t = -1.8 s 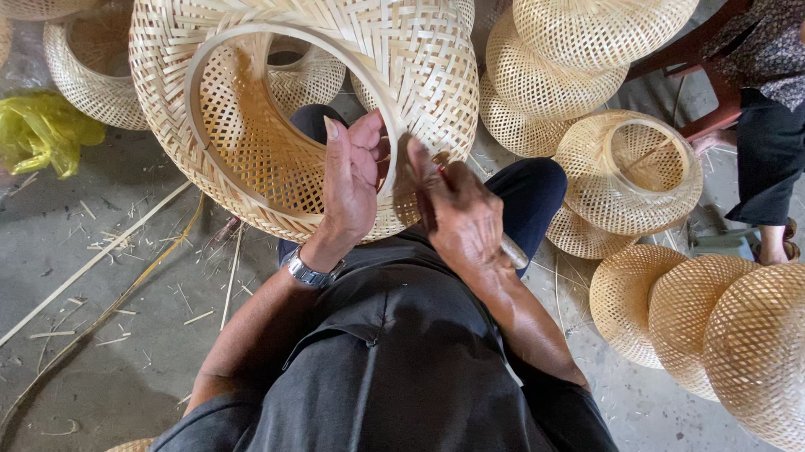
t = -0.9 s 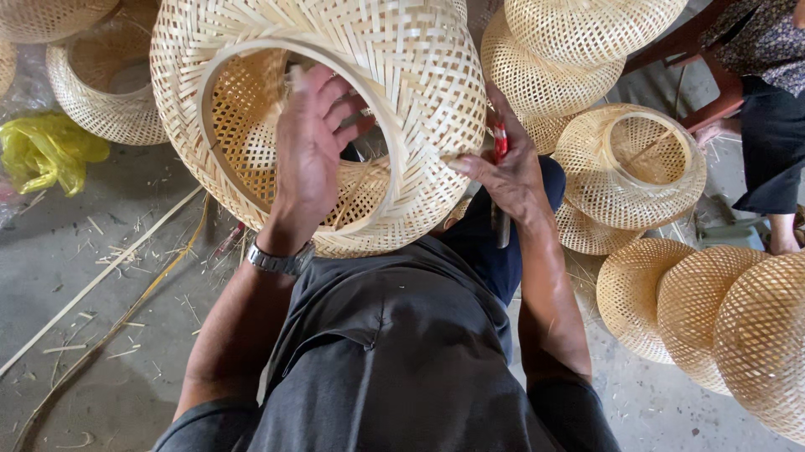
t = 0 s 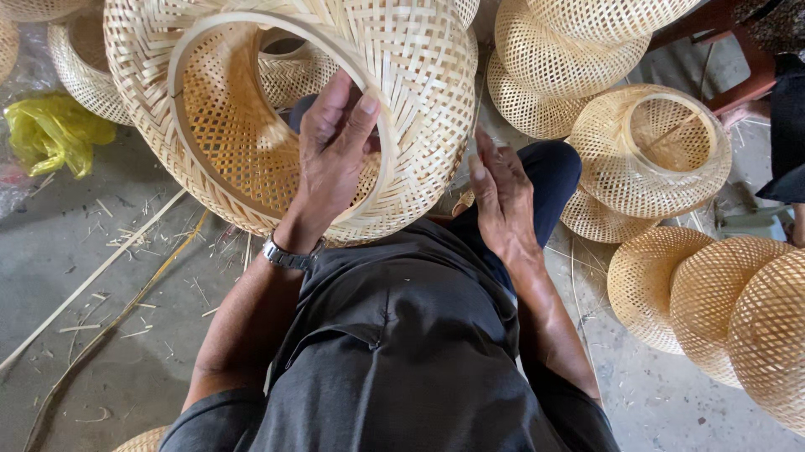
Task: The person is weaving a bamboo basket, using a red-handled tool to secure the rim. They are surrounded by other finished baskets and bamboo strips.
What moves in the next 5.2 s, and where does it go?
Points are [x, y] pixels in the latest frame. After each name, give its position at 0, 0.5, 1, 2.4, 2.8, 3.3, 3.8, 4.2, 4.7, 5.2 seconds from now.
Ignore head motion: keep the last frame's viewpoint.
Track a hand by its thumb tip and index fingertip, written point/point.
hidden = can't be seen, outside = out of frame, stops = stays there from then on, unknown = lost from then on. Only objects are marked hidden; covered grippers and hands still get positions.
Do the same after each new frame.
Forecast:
knife with red band: [488, 213] [487, 212] [484, 204] [466, 201] [483, 210] [453, 208] [441, 211] [459, 214] [453, 214] [443, 211]
left hand: [372, 94]/[386, 66] [427, 170]/[403, 87] [428, 174]/[405, 95] [411, 166]/[391, 84] [393, 162]/[369, 88] [394, 170]/[377, 92] [401, 174]/[375, 94] [402, 169]/[375, 99] [401, 172]/[378, 101] [400, 175]/[382, 98]
right hand: [476, 164]/[484, 128] [482, 167]/[488, 130] [463, 198]/[490, 135] [457, 203]/[461, 170] [450, 192]/[462, 178] [436, 186]/[450, 168] [444, 198]/[441, 174] [436, 187]/[450, 173] [428, 196]/[448, 176] [423, 197]/[445, 175]

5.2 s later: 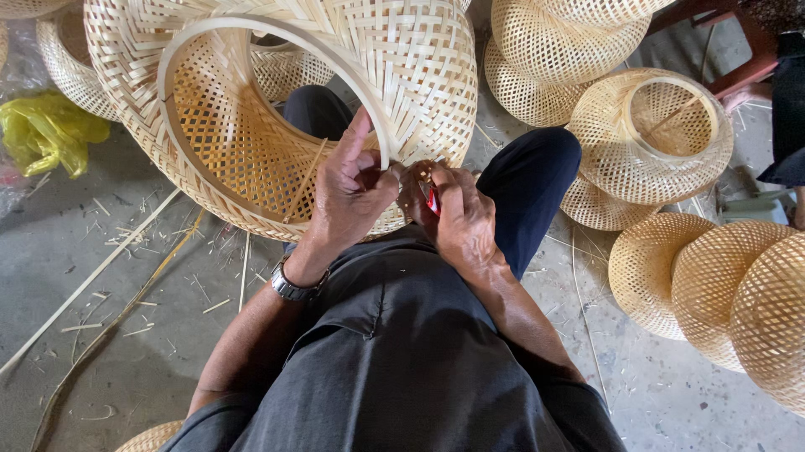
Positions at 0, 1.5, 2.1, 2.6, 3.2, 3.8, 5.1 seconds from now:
large woven bamboo basket: [280, 85] [284, 84] [282, 88] [280, 92] [275, 93] [275, 96] [257, 91]
knife with red band: [438, 207] [472, 188] [477, 193] [474, 191] [477, 187] [496, 176] [445, 209]
left hand: [392, 172]/[371, 93] [401, 156]/[404, 128] [405, 163]/[402, 120] [407, 167]/[410, 128] [405, 163]/[411, 133] [407, 166]/[412, 149] [370, 137]/[384, 128]
right hand: [417, 194]/[439, 170] [456, 189]/[440, 159] [452, 191]/[437, 162] [452, 195]/[433, 163] [450, 191]/[431, 163] [447, 182]/[433, 162] [429, 215]/[405, 167]

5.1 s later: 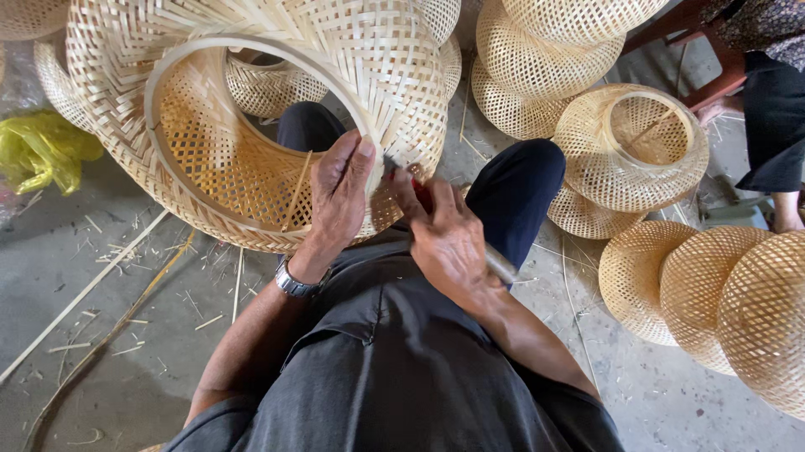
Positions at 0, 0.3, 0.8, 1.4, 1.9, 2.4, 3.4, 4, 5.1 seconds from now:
large woven bamboo basket: [258, 100] [264, 97] [273, 97] [279, 100] [289, 102] [290, 102] [286, 98] [298, 80] [279, 76]
knife with red band: [440, 213] [486, 199] [462, 182] [466, 175] [463, 166] [460, 169] [475, 175] [475, 171] [445, 185]
left hand: [368, 144]/[380, 135] [367, 141]/[372, 149] [365, 143]/[384, 140] [370, 146]/[385, 155] [379, 154]/[396, 158] [380, 154]/[395, 158] [387, 170]/[372, 175] [353, 99]/[356, 62] [372, 124]/[367, 85]
right hand: [425, 220]/[401, 173] [452, 179]/[472, 142] [439, 188]/[407, 153] [445, 173]/[406, 153] [414, 187]/[409, 155] [424, 178]/[417, 160] [425, 178]/[465, 100] [437, 164]/[462, 112] [428, 169]/[441, 130]

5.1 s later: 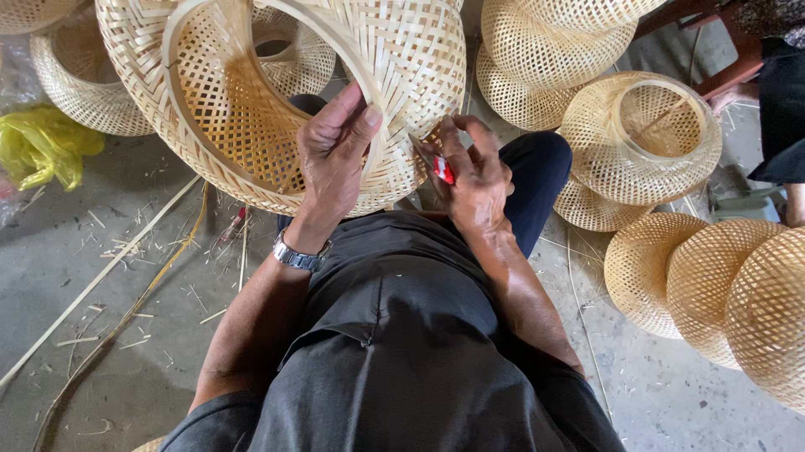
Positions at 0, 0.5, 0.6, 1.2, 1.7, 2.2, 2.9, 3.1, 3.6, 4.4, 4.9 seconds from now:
large woven bamboo basket: [280, 65] [277, 69] [278, 67] [305, 73] [272, 60] [256, 59] [267, 62] [266, 62] [299, 62] [288, 69] [275, 80]
knife with red band: [450, 176] [466, 182] [487, 158] [483, 146] [473, 159] [479, 159] [460, 148] [460, 156] [501, 115] [522, 152] [470, 166]
left hand: [376, 114]/[370, 73] [379, 123]/[373, 84] [376, 124]/[374, 84] [259, 23]/outside [323, 17]/outside [334, 35]/outside [375, 97]/[380, 85] [389, 110]/[384, 83] [397, 141]/[397, 124] [354, 64]/[364, 44] [373, 102]/[375, 84]
right hand: [433, 160]/[446, 119] [420, 142]/[440, 116] [449, 138]/[463, 107] [446, 133]/[482, 75] [434, 145]/[454, 102] [445, 139]/[462, 101] [409, 139]/[455, 74] [413, 149]/[456, 89] [445, 127]/[492, 40] [484, 128]/[506, 102] [435, 140]/[441, 117]

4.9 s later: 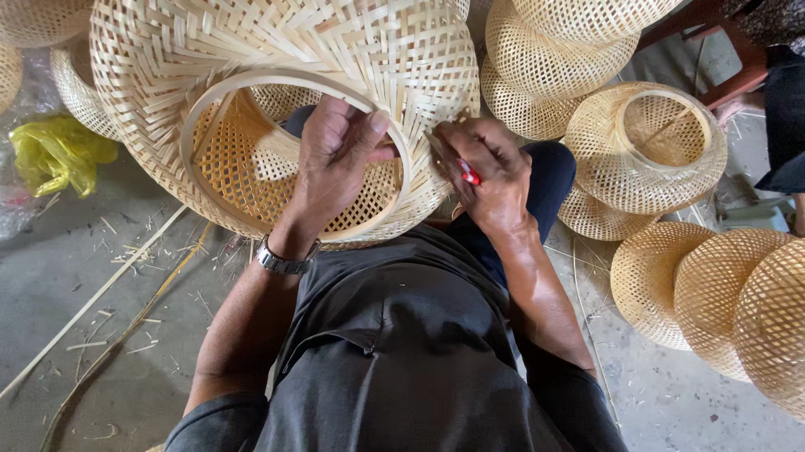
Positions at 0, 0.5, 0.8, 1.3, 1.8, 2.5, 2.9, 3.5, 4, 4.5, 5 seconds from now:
large woven bamboo basket: [284, 95] [290, 96] [291, 96] [292, 97] [293, 96] [290, 96] [265, 74] [308, 86] [275, 85] [282, 96] [277, 103]
knife with red band: [473, 177] [471, 186] [471, 183] [470, 183] [469, 176] [476, 178] [491, 148] [491, 164] [486, 193] [486, 170] [482, 179]
left hand: [378, 116]/[380, 98] [376, 121]/[381, 96] [374, 121]/[379, 92] [377, 123]/[379, 98] [379, 124]/[382, 96] [388, 125]/[383, 94] [398, 156]/[395, 136] [339, 99]/[341, 116] [352, 86]/[361, 70] [380, 120]/[376, 109] [393, 141]/[384, 110]
right hand: [439, 151]/[444, 129] [435, 160]/[439, 137] [425, 163]/[436, 134] [426, 165]/[435, 136] [426, 163]/[439, 132] [420, 164]/[436, 133] [443, 148]/[494, 66] [445, 158]/[488, 91] [502, 137]/[502, 110] [443, 156]/[479, 103] [448, 148]/[459, 122]

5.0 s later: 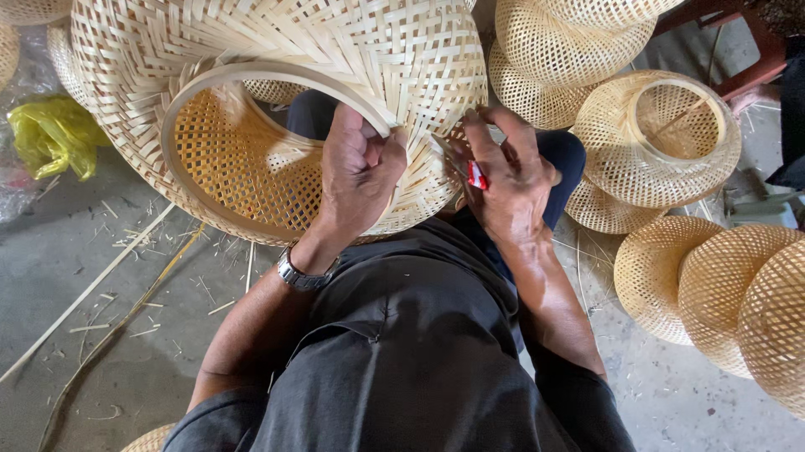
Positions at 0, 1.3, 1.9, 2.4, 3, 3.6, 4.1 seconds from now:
knife with red band: [491, 177] [491, 187] [488, 189] [485, 191] [485, 192] [482, 188] [484, 175]
left hand: [399, 136]/[391, 103] [400, 149]/[398, 132] [396, 147]/[395, 140] [394, 153]/[391, 141] [398, 152]/[390, 143] [399, 149]/[395, 125] [405, 145]/[399, 116]
right hand: [456, 143]/[469, 117] [453, 153]/[460, 138] [446, 154]/[455, 138] [450, 158]/[454, 145] [454, 161]/[451, 146] [449, 159]/[452, 135] [470, 174]/[486, 127]

